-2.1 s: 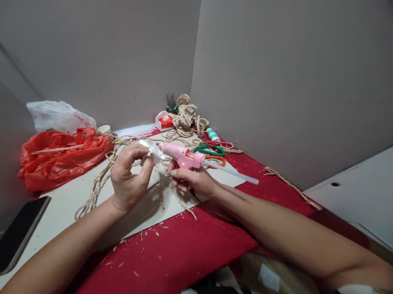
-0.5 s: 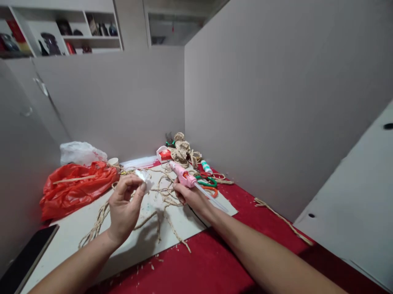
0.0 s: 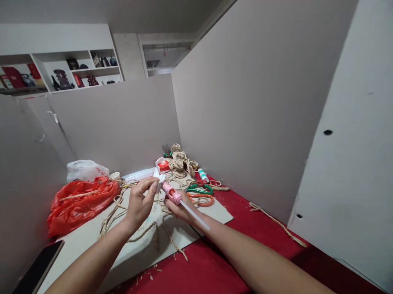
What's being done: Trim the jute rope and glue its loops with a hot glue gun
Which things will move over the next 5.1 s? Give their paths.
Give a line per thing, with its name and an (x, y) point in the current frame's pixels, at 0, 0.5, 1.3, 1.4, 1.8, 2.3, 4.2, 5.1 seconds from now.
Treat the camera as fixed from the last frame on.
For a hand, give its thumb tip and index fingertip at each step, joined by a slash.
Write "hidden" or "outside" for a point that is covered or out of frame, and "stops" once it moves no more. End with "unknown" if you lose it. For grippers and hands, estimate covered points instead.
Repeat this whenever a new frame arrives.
pink hot glue gun: (171, 192) (168, 192) (166, 200) (164, 202) (170, 204) (193, 184) (196, 179) (172, 201)
crumpled white tissue: (159, 177) (157, 179) (153, 185) (152, 187) (138, 197) (169, 179) (235, 198) (235, 198)
left hand: (158, 183)/(161, 181) (161, 185)/(160, 185) (156, 192)/(154, 193) (154, 194)/(153, 195) (142, 205)/(141, 207) (174, 181)/(170, 182) (175, 185)/(173, 184) (152, 194)/(150, 198)
right hand: (167, 203)/(171, 204) (167, 203)/(172, 203) (165, 212)/(169, 212) (164, 214)/(168, 214) (161, 214)/(167, 219) (175, 195)/(179, 201) (183, 187)/(184, 188) (163, 212)/(169, 218)

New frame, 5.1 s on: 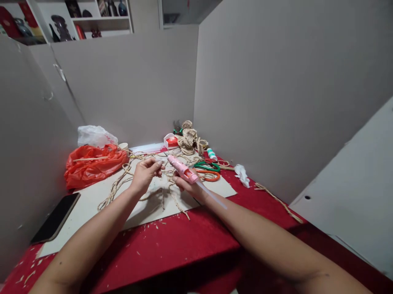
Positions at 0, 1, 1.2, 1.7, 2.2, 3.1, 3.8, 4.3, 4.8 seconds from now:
pink hot glue gun: (182, 170) (182, 164) (186, 163) (198, 154) (190, 160) (175, 170) (185, 161) (181, 165) (183, 164)
short braided jute rope piece: (161, 189) (161, 189) (161, 189) (161, 189) (163, 190) (162, 180) (169, 169) (166, 178) (167, 177)
left hand: (164, 161)/(160, 165) (177, 185)/(185, 166) (165, 183)/(172, 177) (142, 187)/(144, 186) (161, 192)/(162, 191) (159, 182)/(163, 181) (161, 178)/(162, 173) (169, 184)/(168, 181) (167, 181)/(165, 181)
right hand: (173, 178)/(178, 184) (172, 170)/(177, 180) (174, 169)/(179, 177) (188, 161)/(191, 163) unknown

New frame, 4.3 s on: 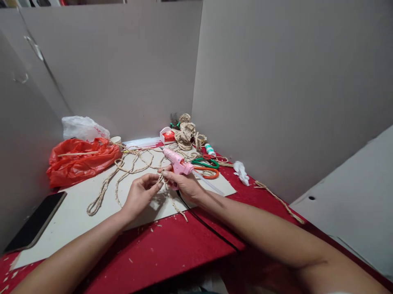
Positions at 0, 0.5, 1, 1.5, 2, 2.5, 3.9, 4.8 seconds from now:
pink hot glue gun: (178, 162) (180, 161) (178, 164) (190, 155) (199, 149) (189, 158) (192, 156) (179, 167)
short braided jute rope piece: (161, 176) (162, 175) (162, 186) (167, 175) (163, 169) (167, 176) (166, 174) (164, 184)
left hand: (164, 183)/(163, 180) (162, 180)/(160, 180) (163, 192)/(162, 188) (164, 188)/(162, 193) (145, 185)/(149, 181) (165, 189)/(159, 188) (158, 180)/(156, 179) (164, 185)/(165, 192)
right hand: (162, 172)/(163, 175) (164, 170)/(165, 172) (163, 177)/(165, 180) (172, 163)/(177, 165) (180, 152)/(186, 156) (171, 164)/(176, 168) (174, 159)/(179, 164) (162, 178)/(164, 185)

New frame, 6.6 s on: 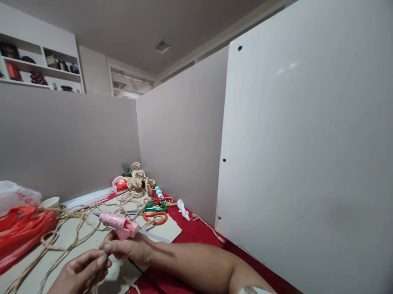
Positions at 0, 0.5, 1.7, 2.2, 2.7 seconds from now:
pink hot glue gun: (120, 225) (124, 229) (129, 220) (123, 232) (115, 245)
short braided jute rope piece: (106, 255) (106, 263) (92, 253) (89, 247) (91, 249)
left hand: (107, 255)/(109, 256) (107, 257)/(106, 257) (95, 241)/(92, 239) (89, 240)/(84, 239) (91, 241)/(88, 240)
right hand: (101, 251)/(105, 253) (105, 250)/(103, 245) (115, 231)/(122, 243) unknown

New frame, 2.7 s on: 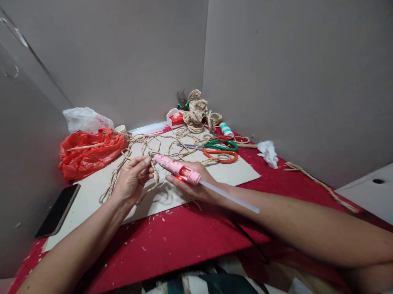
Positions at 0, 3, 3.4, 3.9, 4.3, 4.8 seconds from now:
pink hot glue gun: (176, 168) (195, 166) (185, 152) (184, 155) (187, 152) (191, 156)
short braided jute rope piece: (154, 166) (146, 164) (170, 174) (169, 182) (170, 172) (168, 172)
left hand: (153, 160)/(149, 159) (146, 158)/(144, 157) (167, 175)/(166, 174) (169, 174)/(170, 177) (172, 177)/(170, 174) (165, 177)/(168, 173)
right hand: (167, 179)/(177, 181) (180, 165)/(184, 173) (170, 162)/(172, 165) (169, 169)/(171, 170) (172, 163)/(170, 162) (170, 168)/(168, 159)

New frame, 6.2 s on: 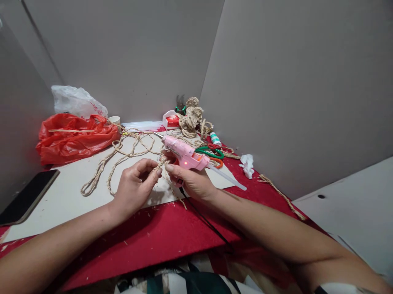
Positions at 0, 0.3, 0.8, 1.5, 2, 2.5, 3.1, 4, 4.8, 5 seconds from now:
pink hot glue gun: (185, 154) (186, 151) (186, 147) (188, 148) (189, 150) (178, 158) (179, 155) (173, 163) stops
short braided jute rope piece: (163, 164) (164, 167) (167, 166) (165, 166) (160, 158) (157, 166) (156, 164) (147, 158) stops
left hand: (162, 171)/(162, 172) (166, 174)/(165, 171) (168, 174)/(167, 171) (168, 173)/(163, 171) (163, 167)/(160, 167) (159, 164)/(153, 163) (157, 162)/(152, 159) (150, 154)/(143, 153) (152, 157)/(147, 154) (151, 156)/(147, 153)
right hand: (166, 165)/(163, 155) (168, 162)/(165, 150) (171, 158)/(167, 150) (169, 159)/(167, 151) (168, 159)/(167, 152) (162, 167)/(160, 159) (163, 164)/(163, 160) (161, 172)/(166, 178) stops

